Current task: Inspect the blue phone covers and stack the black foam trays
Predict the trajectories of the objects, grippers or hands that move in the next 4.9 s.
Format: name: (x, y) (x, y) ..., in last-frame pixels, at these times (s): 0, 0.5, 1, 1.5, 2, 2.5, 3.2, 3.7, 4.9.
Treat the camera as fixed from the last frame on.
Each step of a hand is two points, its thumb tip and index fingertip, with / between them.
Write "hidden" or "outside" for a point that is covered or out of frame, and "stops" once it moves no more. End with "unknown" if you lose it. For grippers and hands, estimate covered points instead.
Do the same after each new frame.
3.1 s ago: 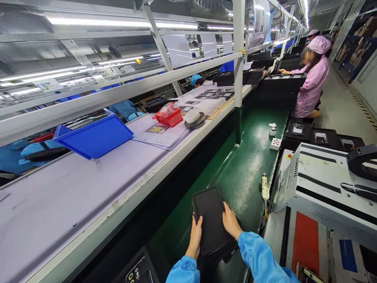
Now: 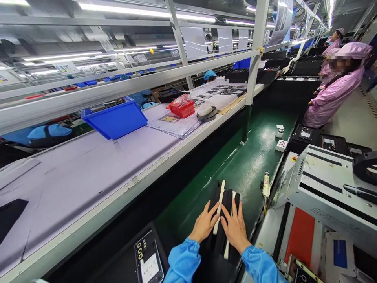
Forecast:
stack of black foam trays with white tape: (226, 220) (227, 218) (224, 214) (222, 211) (219, 212) (218, 213) (221, 220) (220, 219) (212, 212)
left hand: (218, 212)/(218, 201) (210, 215)/(212, 201) (213, 215)/(218, 202) (215, 211)/(210, 198) (210, 225)/(205, 208) unknown
right hand: (222, 217)/(221, 205) (226, 219)/(223, 205) (220, 218)/(221, 202) (226, 210)/(228, 203) (230, 220)/(231, 206) (226, 215)/(229, 209) (226, 228)/(232, 215) (221, 229)/(224, 214) (224, 219)/(222, 207)

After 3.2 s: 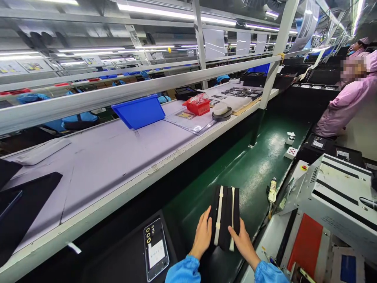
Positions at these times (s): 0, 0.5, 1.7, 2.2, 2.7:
stack of black foam trays with white tape: (226, 217) (226, 216) (218, 208) (207, 241) hidden
left hand: (210, 218)/(210, 208) (214, 219)/(211, 205) (205, 208)/(205, 201) (170, 276)/(174, 264) unknown
right hand: (231, 226)/(236, 214) (226, 226)/(229, 211) (231, 216)/(229, 204) (225, 253)/(230, 221) unknown

